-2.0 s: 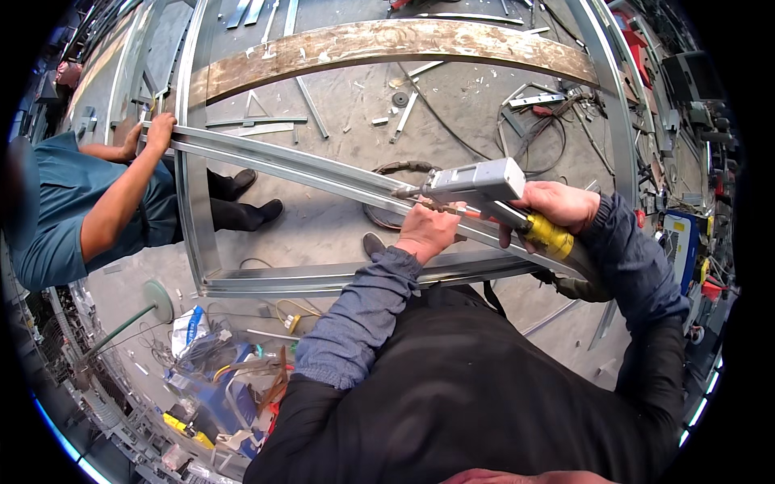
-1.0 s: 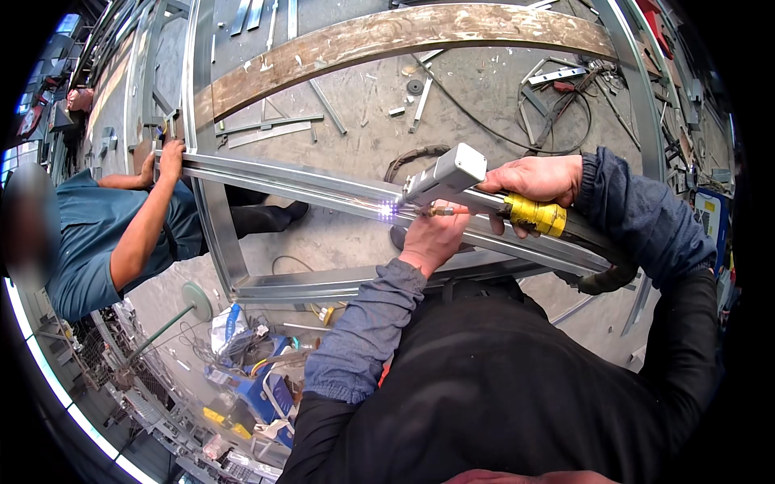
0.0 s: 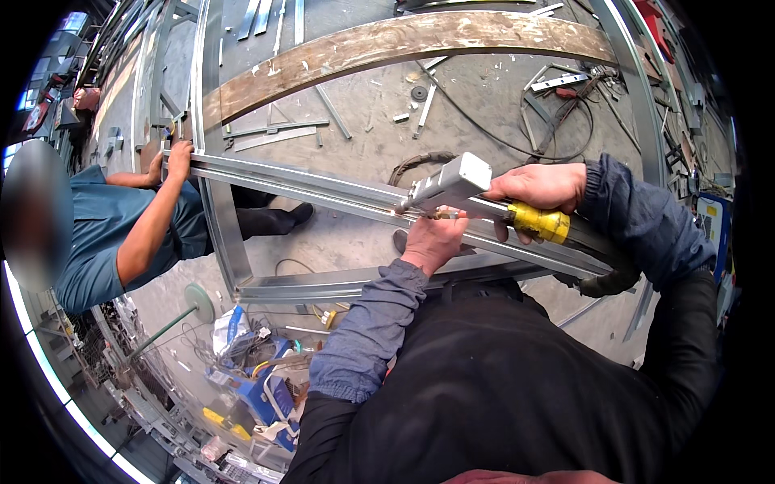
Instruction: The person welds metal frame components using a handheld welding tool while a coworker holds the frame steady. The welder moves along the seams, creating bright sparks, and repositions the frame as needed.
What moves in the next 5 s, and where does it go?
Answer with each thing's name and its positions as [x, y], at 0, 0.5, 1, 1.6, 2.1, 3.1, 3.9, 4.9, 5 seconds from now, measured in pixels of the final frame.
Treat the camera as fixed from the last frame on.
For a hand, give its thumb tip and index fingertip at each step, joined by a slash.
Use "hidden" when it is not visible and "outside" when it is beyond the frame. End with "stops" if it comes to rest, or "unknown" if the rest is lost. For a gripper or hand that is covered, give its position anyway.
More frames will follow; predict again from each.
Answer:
gray welding gun with yellow-taped handle: [463, 186] [506, 184] [275, 171] [198, 191] [181, 203] [179, 201] [177, 203] [181, 135] [182, 133]
long galvanized steel channel beam: [361, 197] [349, 191] [319, 177] [267, 176] [280, 171] [281, 174] [276, 176] stops
left hand: [458, 225]/[461, 219] [463, 221]/[465, 208] [267, 189]/[251, 148] [256, 165]/[245, 150] [250, 164]/[243, 153] [247, 167]/[241, 152] [245, 167]/[235, 157] [247, 167]/[240, 154] [248, 168]/[242, 156]
right hand: [487, 193]/[482, 216] [545, 208]/[492, 210] [292, 188]/[292, 207] [201, 203]/[214, 209] [184, 215]/[206, 207] [181, 211]/[207, 203] [181, 213]/[207, 204] [187, 127]/[198, 147] [188, 129]/[198, 148]

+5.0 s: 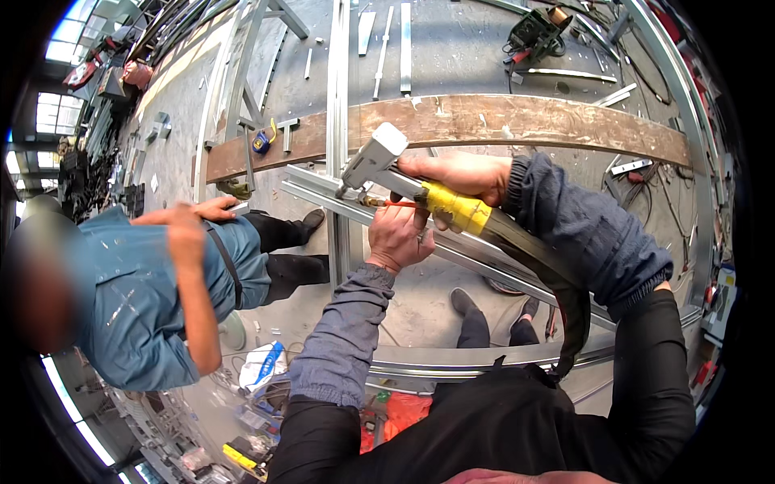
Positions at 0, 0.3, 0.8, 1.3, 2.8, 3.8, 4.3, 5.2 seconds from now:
gray welding gun with yellow-taped handle: [378, 163] [372, 166] [369, 169] [367, 174] [359, 185] [596, 146] [684, 318] [657, 358]
long galvanized steel channel beam: [466, 254] [463, 253] [459, 256] [456, 258] [462, 265] [483, 262] [550, 287] [582, 272]
left hand: [431, 231]/[425, 214] [428, 233]/[422, 222] [425, 230]/[418, 225] [430, 229]/[424, 220] [432, 240]/[420, 214] [423, 233]/[419, 216] [470, 284]/[491, 236] [541, 265]/[544, 240]
right hand: [401, 162]/[395, 192] [395, 165]/[392, 199] [388, 170]/[381, 197] [386, 173]/[379, 201] [377, 188]/[375, 217] [621, 157]/[578, 185] [680, 342]/[670, 323] [655, 380]/[657, 353]

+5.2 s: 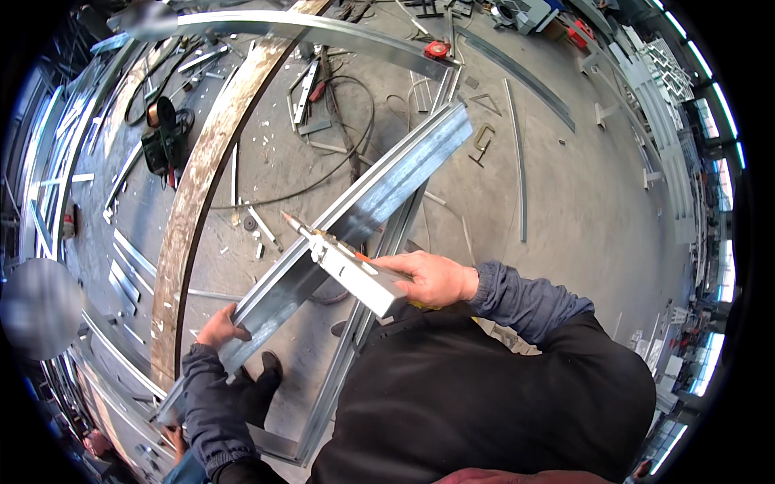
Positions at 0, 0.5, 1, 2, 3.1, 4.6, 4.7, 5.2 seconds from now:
gray welding gun with yellow-taped handle: [358, 278] [367, 267] [356, 276] [397, 249] [378, 259] [312, 361] [310, 360] [305, 358]
long galvanized steel channel beam: [297, 272] [325, 255] [329, 246] [351, 228] [308, 301] [274, 326] stops
left hand: [250, 337]/[244, 313] [260, 314]/[264, 315] [296, 316]/[282, 287] [294, 327]/[279, 295] [333, 297]/[294, 291] [358, 269]/[321, 264] [358, 269]/[322, 265] [352, 266]/[323, 264]
right hand: [388, 291]/[365, 263] [401, 287]/[379, 257] [394, 290]/[371, 259] [430, 266]/[405, 232] [401, 266]/[376, 253] [335, 361]/[315, 340] [332, 360]/[314, 339] [323, 360]/[309, 339]

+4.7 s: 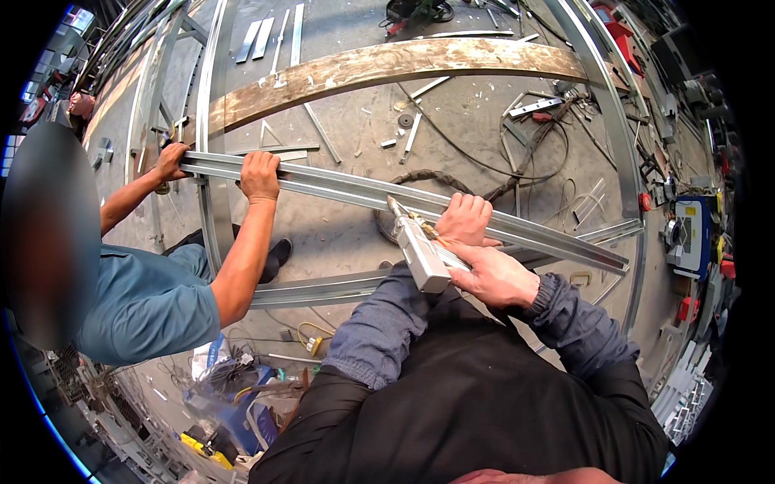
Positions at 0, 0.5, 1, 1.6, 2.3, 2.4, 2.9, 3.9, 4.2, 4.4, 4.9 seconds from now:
gray welding gun with yellow-taped handle: [420, 254] [419, 248] [424, 245] [426, 247] [430, 251] [432, 251] [431, 254] [456, 169] stops
long galvanized steel channel beam: [387, 197] [384, 197] [384, 197] [388, 199] [389, 200] [389, 199] [391, 199] [376, 205] stops
right hand: [447, 275]/[441, 244] [442, 268]/[436, 240] [447, 264]/[441, 244] [452, 268]/[442, 245] [452, 270]/[445, 245] [452, 270]/[446, 246] [453, 273]/[449, 249] [473, 170]/[471, 198] [469, 170]/[466, 197] stops

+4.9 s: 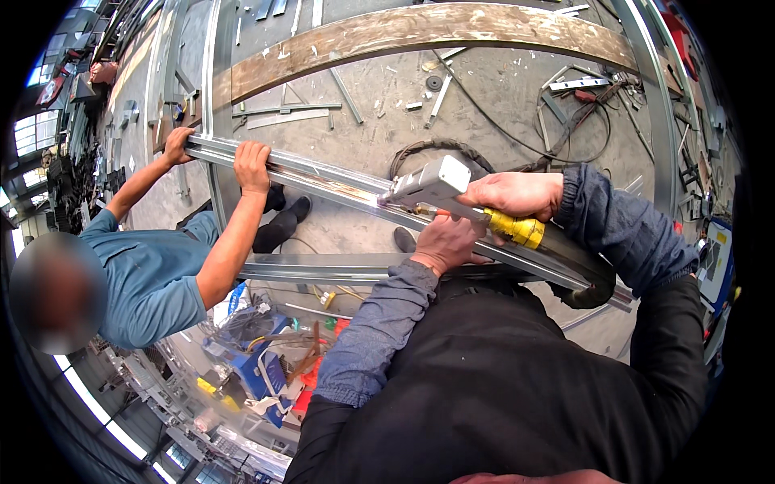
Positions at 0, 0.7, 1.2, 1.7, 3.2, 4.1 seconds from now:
gray welding gun with yellow-taped handle: [441, 188] [440, 200] [443, 201] [446, 202] [581, 341] [566, 327]
long galvanized steel channel beam: [375, 197] [374, 198] [377, 198] [378, 199] [449, 210] [462, 222]
left hand: [483, 258]/[479, 220] [485, 258]/[474, 231] [482, 258]/[470, 233] [479, 260]/[470, 231] [480, 243]/[481, 201] [519, 255]/[519, 225]
right hand: [454, 195]/[452, 219] [460, 212]/[451, 230] [463, 214]/[453, 232] [466, 215]/[455, 230] [579, 361]/[578, 337] [577, 349]/[578, 325]

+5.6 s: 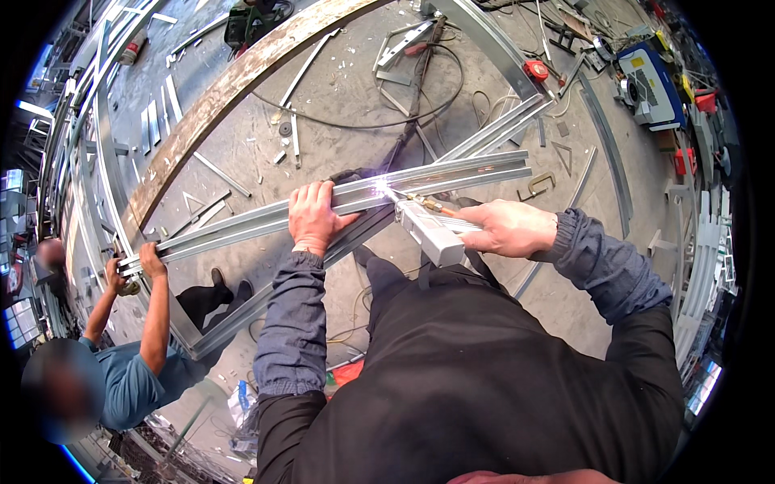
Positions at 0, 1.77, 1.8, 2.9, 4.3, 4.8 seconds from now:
gray welding gun with yellow-taped handle: [432, 231] [461, 155] [458, 151] [437, 147] [449, 152] [448, 152]
long galvanized steel channel beam: [285, 214] [294, 215] [294, 214] [298, 216] stops
left hand: [355, 212]/[332, 184] [290, 196]/[283, 207] [290, 196]/[283, 207] [291, 200]/[288, 208] stops
right hand: [459, 241]/[457, 224] [483, 155]/[486, 178] [480, 151]/[483, 173] [453, 139]/[451, 164] [466, 146]/[465, 165] [467, 148]/[467, 165]

